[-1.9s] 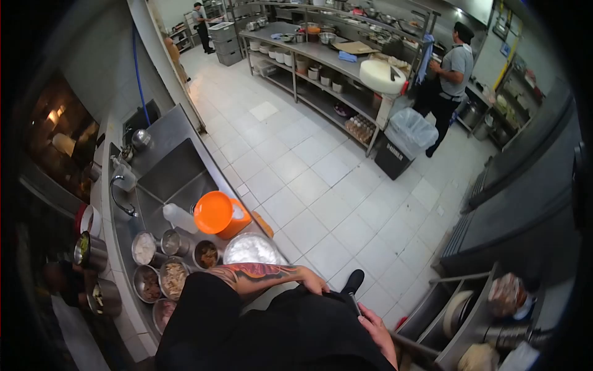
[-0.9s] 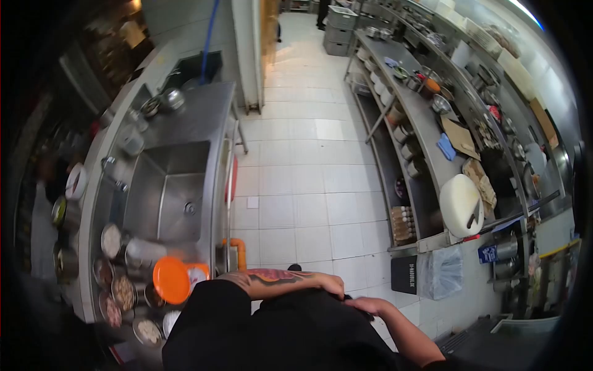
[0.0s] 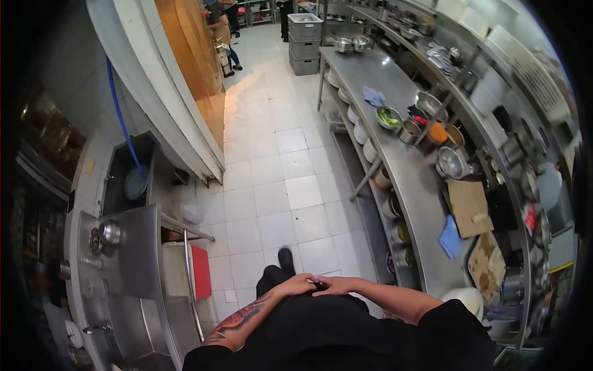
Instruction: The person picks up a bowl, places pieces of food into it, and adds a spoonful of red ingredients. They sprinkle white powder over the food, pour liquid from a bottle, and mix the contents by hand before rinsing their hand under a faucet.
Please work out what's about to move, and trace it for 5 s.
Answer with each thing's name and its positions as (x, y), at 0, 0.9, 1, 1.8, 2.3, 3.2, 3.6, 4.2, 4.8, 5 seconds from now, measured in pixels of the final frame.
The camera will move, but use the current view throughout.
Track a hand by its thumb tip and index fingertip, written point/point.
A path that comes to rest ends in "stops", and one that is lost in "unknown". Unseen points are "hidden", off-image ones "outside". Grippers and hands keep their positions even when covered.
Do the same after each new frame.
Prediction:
left hand: (314, 284)/(315, 279) (299, 108)/(304, 114) (299, 91)/(303, 96) (306, 54)/(304, 58) (318, 52)/(316, 55) (302, 52)/(300, 55) (305, 50)/(301, 52) (355, 41)/(359, 39) (360, 29)/(360, 31) (358, 34)/(357, 35)
right hand: (314, 293)/(313, 280) (310, 115)/(308, 116) (310, 96)/(307, 98) (310, 57)/(310, 59) (318, 56)/(318, 58) (301, 51)/(298, 53) (303, 53)/(300, 55) (305, 52)/(303, 55) stops

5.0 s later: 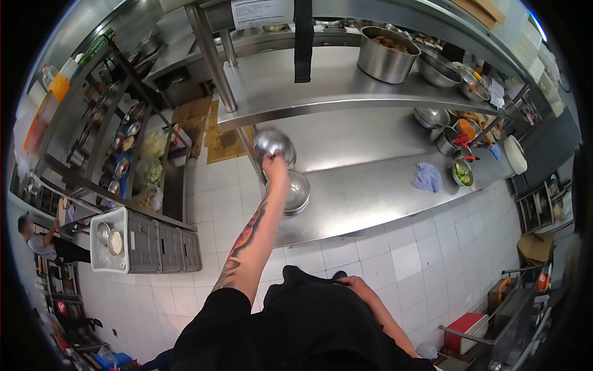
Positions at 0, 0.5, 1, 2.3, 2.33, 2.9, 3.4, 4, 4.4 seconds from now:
steel mixing bowl: (272, 147) (348, 198) (345, 183) (251, 245) (241, 244) (192, 205) (186, 169) (174, 180) (180, 182)
left hand: (279, 144)/(280, 148) (329, 217)/(340, 209) (317, 254)/(320, 237) (225, 249)/(238, 242) (214, 248)/(230, 241) (166, 215)/(176, 216) (153, 197)/(151, 198) (149, 208)/(146, 212) (148, 201)/(145, 204)
right hand: (335, 284)/(335, 283) (334, 281)/(333, 281) (343, 285)/(342, 283) (265, 252)/(271, 243) (255, 251)/(262, 242) (200, 208)/(205, 206) (195, 171)/(198, 172) (186, 186)/(189, 185) (191, 188)/(194, 186)

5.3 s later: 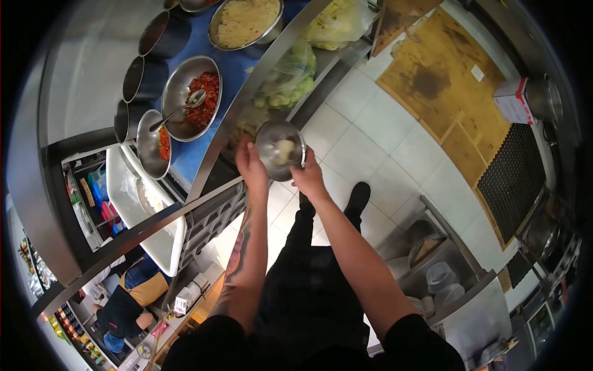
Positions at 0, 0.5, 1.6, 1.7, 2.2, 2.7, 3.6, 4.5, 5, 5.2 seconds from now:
steel mixing bowl: (280, 150) (292, 153) (286, 148) (292, 149) (299, 159) (301, 159) (311, 163) (303, 185) (288, 337) outside
pale food slices: (284, 150) (298, 147) (292, 145) (296, 146) (303, 154) (305, 156) (314, 160) (303, 176) (295, 324) outside
left hand: (253, 143)/(248, 134) (241, 134)/(236, 132) (242, 136)/(237, 130) (241, 125)/(235, 123) (226, 129)/(221, 125) (238, 116)/(229, 114) (237, 135)/(231, 129) (272, 156)/(283, 156) (263, 258)/(274, 245) (291, 323)/(294, 313)
right hand: (292, 162)/(301, 146) (304, 168)/(314, 149) (299, 166)/(309, 145) (304, 167)/(314, 147) (309, 176)/(318, 155) (310, 177)/(318, 157) (314, 182)/(322, 163) (314, 188)/(323, 162) (310, 292)/(325, 271) (310, 341)/(324, 328)

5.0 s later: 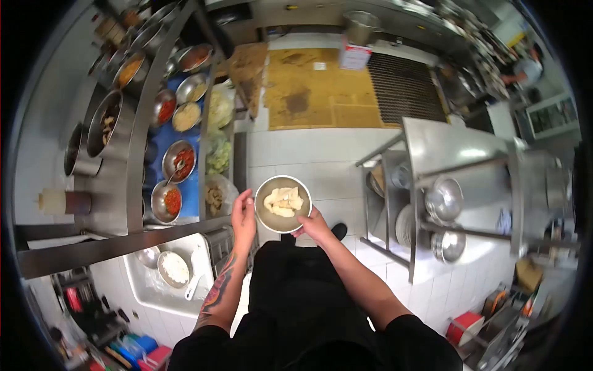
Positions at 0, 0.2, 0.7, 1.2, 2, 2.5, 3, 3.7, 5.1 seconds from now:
steel mixing bowl: (283, 203) (334, 260) (441, 348) (470, 330) (511, 260) (521, 217) (521, 217) (521, 217) hidden
steel mixing bowl: (446, 198) (446, 198) (446, 198) (446, 198) (446, 198) (446, 198) (446, 198) (455, 192) (537, 275)
pale food slices: (284, 201) (333, 254) (439, 343) (467, 329) (508, 258) (518, 215) (518, 215) (518, 215) hidden
left hand: (249, 197)/(251, 191) (301, 235)/(298, 228) (414, 320)/(410, 319) (450, 301)/(457, 284) (483, 267)/(479, 266) (445, 302)/(441, 302) (478, 228)/(479, 220) (467, 186)/(459, 187) (542, 272)/(543, 273)
right hand: (299, 216)/(296, 201) (337, 252)/(337, 237) (424, 332)/(425, 325) (447, 331)/(447, 328) (498, 254)/(495, 248) (492, 249)/(488, 246) (482, 284)/(480, 283) (483, 271)/(481, 269) (532, 281)/(531, 278)

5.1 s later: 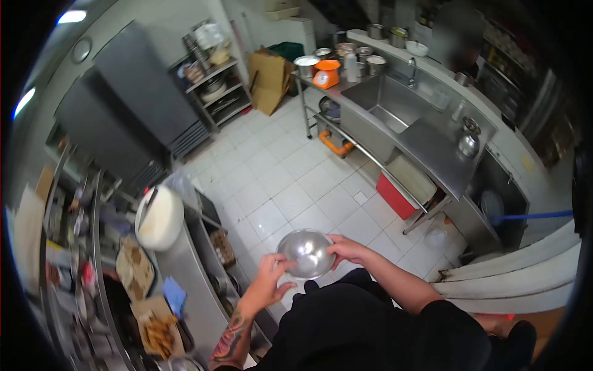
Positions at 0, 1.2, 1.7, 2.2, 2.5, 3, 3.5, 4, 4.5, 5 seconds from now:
steel mixing bowl: (306, 254) (297, 74) (308, 57) (343, 46) (363, 49) (349, 45) (326, 62) stops
handful of white raw meat pieces: hidden (372, 57) (372, 57) (374, 57) (379, 39) (349, 45) (326, 64) stops
left hand: (294, 276)/(294, 265) (287, 77)/(288, 74) (300, 58)/(299, 57) (334, 47)/(335, 46) (357, 47)/(358, 50) (341, 44)/(343, 45) (317, 62)/(318, 65) (292, 73)/(295, 77) (259, 158)/(260, 162) (283, 111)/(283, 116)
right hand: (326, 251)/(316, 246) (338, 75)/(340, 76) (375, 65)/(373, 59) (379, 57)/(379, 53) (379, 38)/(380, 36) (354, 36)/(354, 34) (327, 51)/(327, 52) (325, 49)/(326, 49) (326, 60)/(326, 60) (380, 61)/(380, 59)

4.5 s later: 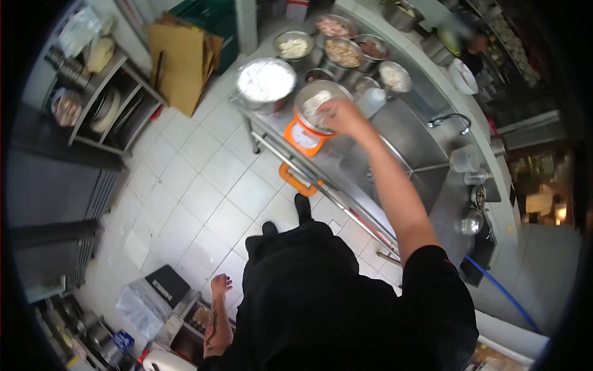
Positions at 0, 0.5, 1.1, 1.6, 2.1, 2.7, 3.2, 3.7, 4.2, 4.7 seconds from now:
steel mixing bowl: (323, 108) (323, 108) (323, 108) (323, 108) (307, 120) (304, 331) outside outside outside outside
handful of white raw meat pieces: (317, 108) (317, 108) (317, 108) (317, 108) (306, 119) (304, 333) outside outside outside outside
strip of white raw meat: hidden (399, 77) (406, 66) (344, 90) hidden hidden hidden hidden hidden hidden
left hand: (224, 273)/(227, 273) (242, 219)/(242, 219) (237, 228)/(237, 228) (286, 129)/(279, 122) (291, 132)/(289, 135) (314, 338)/(310, 334) outside outside outside outside
right hand: (325, 105)/(323, 100) (402, 77)/(401, 74) (410, 64)/(406, 60) (353, 79)/(345, 76) (318, 112)/(314, 109) (313, 348)/(311, 349) outside outside outside outside

